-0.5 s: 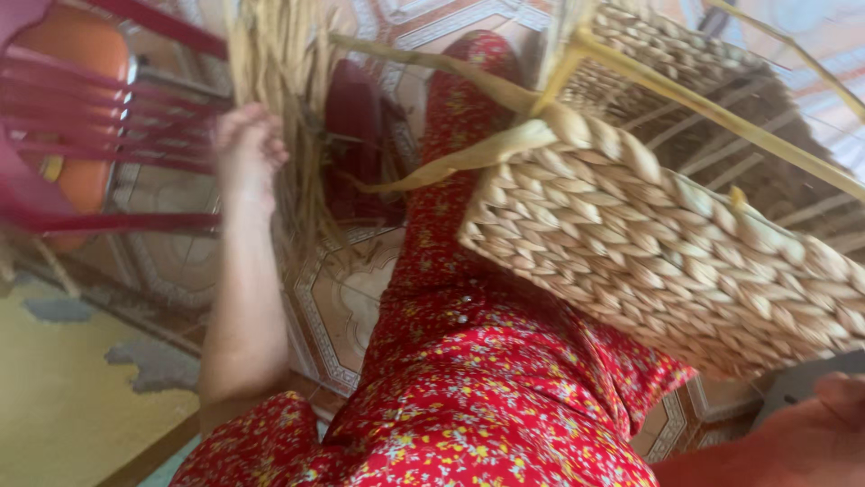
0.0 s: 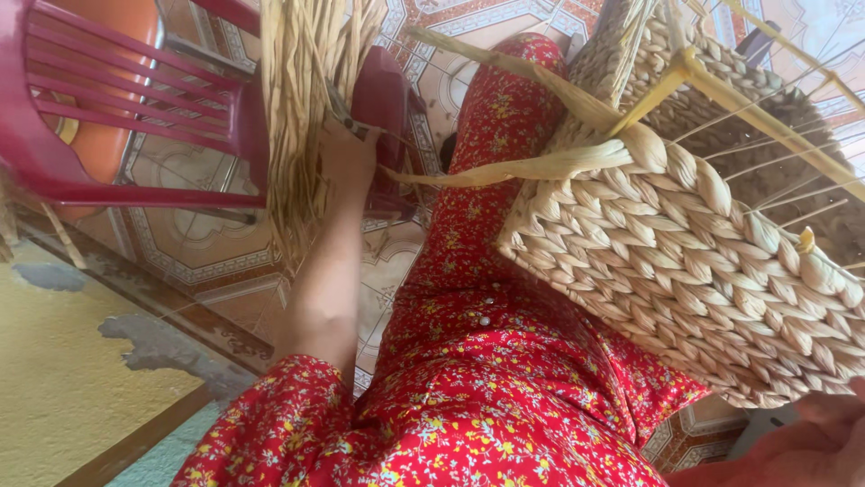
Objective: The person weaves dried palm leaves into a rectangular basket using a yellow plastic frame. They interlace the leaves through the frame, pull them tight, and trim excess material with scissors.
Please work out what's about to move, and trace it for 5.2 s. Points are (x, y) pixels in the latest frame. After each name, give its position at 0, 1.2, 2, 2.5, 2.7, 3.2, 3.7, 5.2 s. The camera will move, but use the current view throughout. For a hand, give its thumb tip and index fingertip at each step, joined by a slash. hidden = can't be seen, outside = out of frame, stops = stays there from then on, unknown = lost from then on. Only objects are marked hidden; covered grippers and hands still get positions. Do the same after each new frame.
black-handled metal scissors: (349, 122) (125, 228) (697, 314) (752, 350) outside outside (861, 356) (820, 343)
woven basket with yellow frame: (696, 216) (696, 216) (696, 216) (696, 216) (696, 216) (696, 216) (712, 232) (736, 243)
long dried palm leaf strand: (493, 172) (379, 178) (473, 242) (488, 258) (476, 259) (374, 149) (404, 156) (404, 156)
left hand: (377, 128)/(338, 123) (93, 205)/(89, 191) (694, 350)/(736, 314) (727, 416)/(756, 357) (603, 385)/(614, 349) (453, 260)/(475, 236) (860, 222)/outside (838, 222)/(850, 228)
right hand: outside/(838, 387) (686, 413)/(698, 414) (625, 365)/(700, 323) (671, 366)/(752, 332) (792, 402)/outside outside (793, 389)/outside (771, 401)/(856, 340)

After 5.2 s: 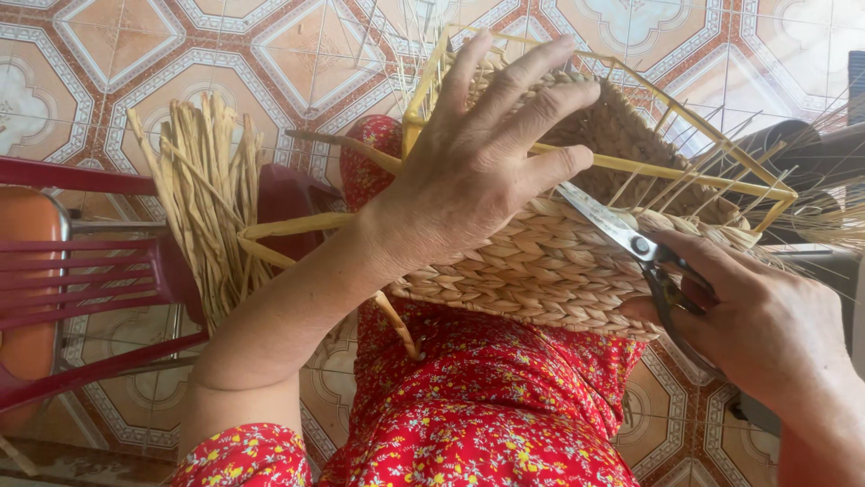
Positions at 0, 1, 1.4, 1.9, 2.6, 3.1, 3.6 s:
black-handled metal scissors: (645, 249) (655, 310) (685, 269) (673, 273) (702, 244) (742, 257) (560, 324)
woven basket with yellow frame: (581, 196) (582, 195) (581, 196) (589, 197) (583, 195) (613, 193) (579, 193)
left hand: (561, 163)/(571, 164) (572, 134)/(561, 132) (595, 149)/(615, 138) (638, 156)/(632, 148) (687, 192)/(672, 175) (602, 66)/(586, 67) (500, 213)/(523, 202)
right hand: (635, 311)/(666, 235) (654, 332)/(674, 280) (671, 320)/(713, 261) (674, 315)/(701, 267) (677, 297)/(736, 229) (696, 289)/(751, 244) (587, 327)/(577, 273)

